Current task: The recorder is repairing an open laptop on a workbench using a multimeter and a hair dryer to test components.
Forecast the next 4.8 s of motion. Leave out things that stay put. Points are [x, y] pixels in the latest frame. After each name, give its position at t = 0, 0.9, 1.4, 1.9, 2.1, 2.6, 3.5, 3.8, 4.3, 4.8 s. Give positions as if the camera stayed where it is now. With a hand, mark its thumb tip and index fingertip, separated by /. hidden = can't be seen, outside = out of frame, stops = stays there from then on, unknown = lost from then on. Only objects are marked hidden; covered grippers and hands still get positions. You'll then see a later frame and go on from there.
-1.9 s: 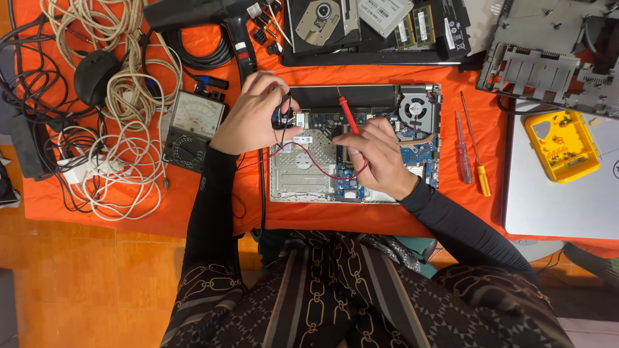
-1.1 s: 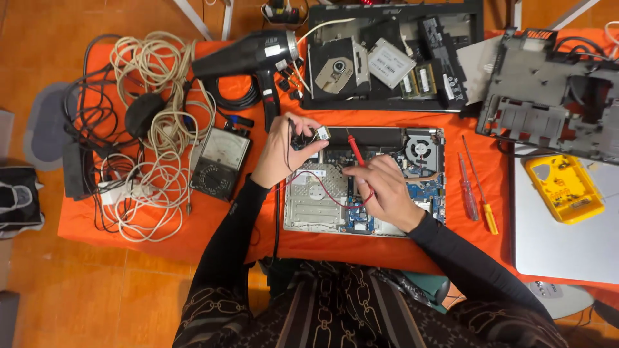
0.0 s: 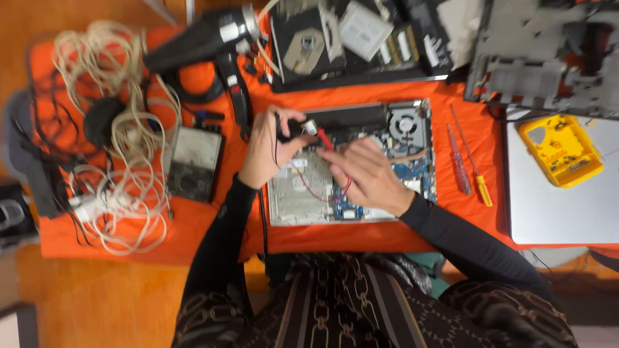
red multimeter probe: [327, 142] [309, 148] [322, 138] [319, 142] [317, 154] [296, 191] [327, 114] [316, 112] [317, 113] [313, 117]
black multimeter probe: [278, 126] [248, 108] [276, 115] [286, 114] [283, 114] [284, 115] [280, 110] [281, 114] [287, 117] [287, 120]
small wireless card with antenna wires: [309, 128] [302, 127] [302, 127] [305, 110] [309, 126] [313, 132] hidden hidden hidden hidden
left hand: [313, 135]/[290, 120] [238, 108]/[263, 94] [279, 115]/[289, 124] [288, 115]/[298, 118] [284, 115]/[293, 120] [290, 120]/[294, 135] [286, 117]/[288, 126] [285, 119]/[288, 121] [290, 126]/[290, 128] [293, 128]/[289, 137]
right hand: [333, 166]/[323, 150] [318, 166]/[313, 153] [326, 152]/[322, 135] [326, 157]/[322, 144] [328, 172]/[323, 161] [306, 217]/[293, 200] [323, 114]/[324, 119] [311, 114]/[315, 118] stops

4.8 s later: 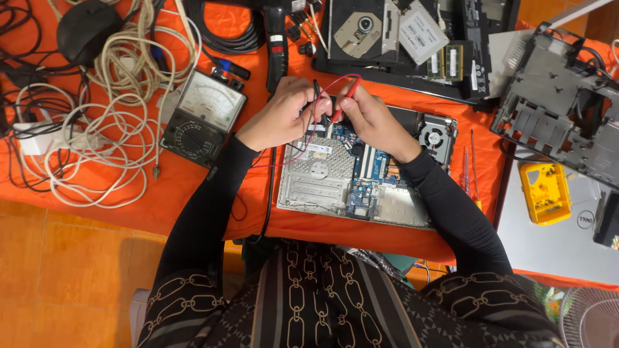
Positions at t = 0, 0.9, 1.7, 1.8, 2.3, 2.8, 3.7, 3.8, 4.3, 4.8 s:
red multimeter probe: [345, 101] [344, 100] [338, 103] [340, 104] [337, 100] stops
black multimeter probe: [317, 97] [314, 100] [311, 99] [310, 99] [308, 98] [308, 99] [302, 109] [301, 111] stops
left hand: [321, 106]/[314, 116] [311, 106]/[319, 109] [324, 111]/[320, 112] [323, 113]/[320, 114] [318, 108]/[316, 113] [319, 107]/[316, 113] [313, 118]/[321, 118] [309, 117]/[321, 118] [310, 117]/[322, 119] [301, 120]/[315, 126]
right hand: [343, 100]/[341, 103] [339, 103]/[338, 104] [334, 105]/[331, 103] [335, 107]/[330, 97] [334, 101]/[332, 101] [334, 100]/[332, 100] [333, 99]/[331, 98] stops

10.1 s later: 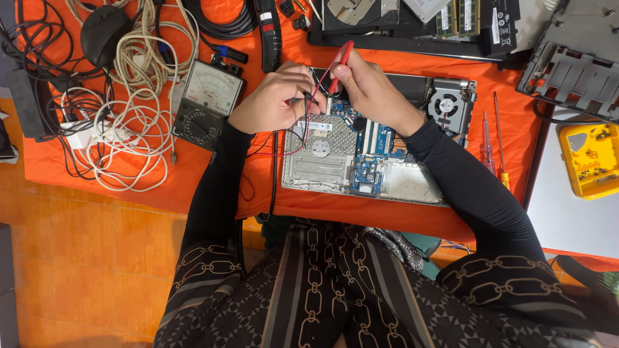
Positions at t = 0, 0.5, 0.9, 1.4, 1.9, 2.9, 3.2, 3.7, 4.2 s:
red multimeter probe: [340, 68] [338, 73] [338, 72] [337, 73] [339, 70] [343, 66] [323, 74] [308, 69] [266, 40]
black multimeter probe: [301, 98] [300, 96] [300, 95] [302, 96] [301, 99] [288, 81] [287, 87] [270, 46] [247, 32]
left hand: [309, 101]/[320, 108] [309, 100]/[315, 106] [312, 102]/[319, 106] [313, 102]/[320, 104] [305, 100]/[320, 107] [311, 86]/[318, 64] [316, 90]/[312, 73] [290, 61]/[296, 50] [259, 32]/[263, 26]
right hand: [337, 68]/[337, 69] [334, 71]/[332, 73] [334, 72]/[333, 74] [333, 72]/[333, 76] [335, 70]/[336, 70] [335, 78]/[339, 79] [324, 98]/[332, 80] [353, 106]/[357, 75] [460, 61]/[451, 46]

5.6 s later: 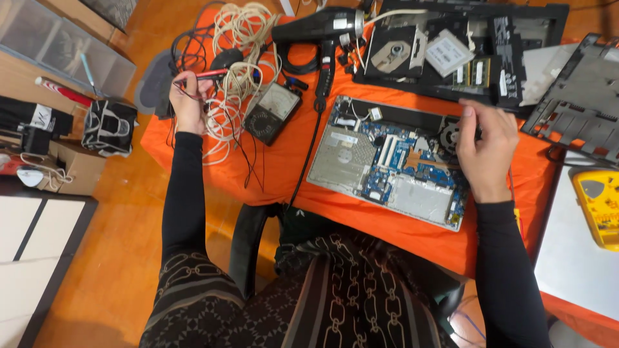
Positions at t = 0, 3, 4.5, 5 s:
red multimeter probe: [207, 76] [267, 66] stops
black multimeter probe: [200, 77] [262, 79] stops
yellow-handled screwdriver: [514, 198] [514, 198] [513, 106] [497, 104]
left hand: [189, 72]/[189, 72] [439, 254]/[453, 258] [387, 153]/[391, 127] [374, 119]/[376, 121]

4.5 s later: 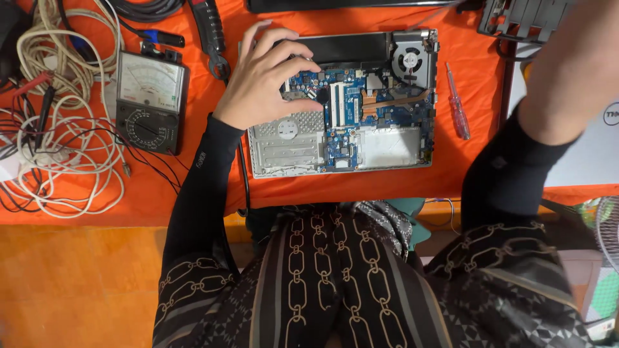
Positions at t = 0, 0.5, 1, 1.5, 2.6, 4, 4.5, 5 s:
yellow-handled screwdriver: [453, 5] [441, 1] outside outside [406, 1] [354, 57] stops
left hand: [319, 110]/[312, 74] [288, 72]/[291, 73] [294, 75]/[294, 73] [287, 65]/[280, 40] [272, 60]/[251, 31] [289, 78]/[299, 73] [291, 81]/[299, 76] [301, 85]/[302, 83]
right hand: [584, 15]/[576, 24] [541, 25]/[539, 21] unknown

